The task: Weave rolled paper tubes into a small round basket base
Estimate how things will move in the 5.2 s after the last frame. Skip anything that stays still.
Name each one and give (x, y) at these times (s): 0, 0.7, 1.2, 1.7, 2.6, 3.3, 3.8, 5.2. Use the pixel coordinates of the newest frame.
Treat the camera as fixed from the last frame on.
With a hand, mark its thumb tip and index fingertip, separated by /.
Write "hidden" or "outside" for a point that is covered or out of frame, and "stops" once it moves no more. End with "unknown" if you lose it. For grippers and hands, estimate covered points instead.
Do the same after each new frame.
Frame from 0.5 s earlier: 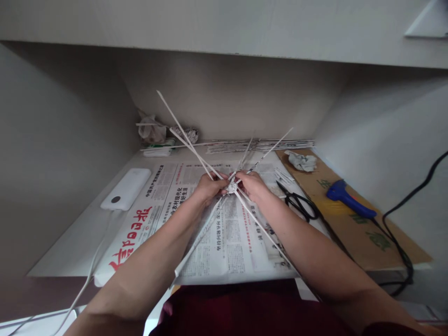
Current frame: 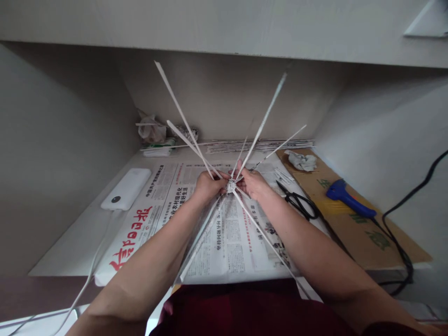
right hand: (232, 164)/(232, 173) (228, 179)/(228, 175) (230, 178)/(232, 174) (226, 174)/(234, 174) (225, 181)/(228, 182) (228, 182)/(229, 183) (226, 178)/(230, 181) (225, 178)/(231, 177)

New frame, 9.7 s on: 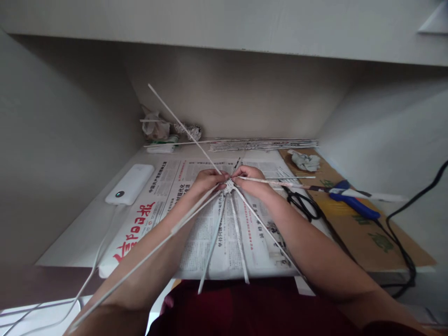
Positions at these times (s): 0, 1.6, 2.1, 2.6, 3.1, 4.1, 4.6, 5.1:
left hand: (231, 178)/(227, 174) (230, 172)/(225, 172) (231, 173)/(228, 170) (228, 168)/(227, 174) (236, 182)/(229, 177) (232, 175)/(228, 177) (235, 176)/(228, 177) (235, 172)/(230, 174)

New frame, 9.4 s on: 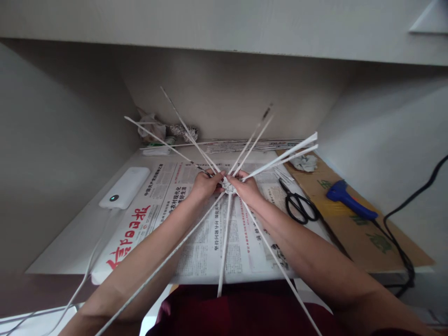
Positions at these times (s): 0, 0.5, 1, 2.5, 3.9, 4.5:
left hand: (228, 171)/(223, 176) (229, 171)/(224, 176) (224, 166)/(222, 175) (229, 181)/(229, 178) (233, 178)/(226, 179) (231, 177)/(224, 179)

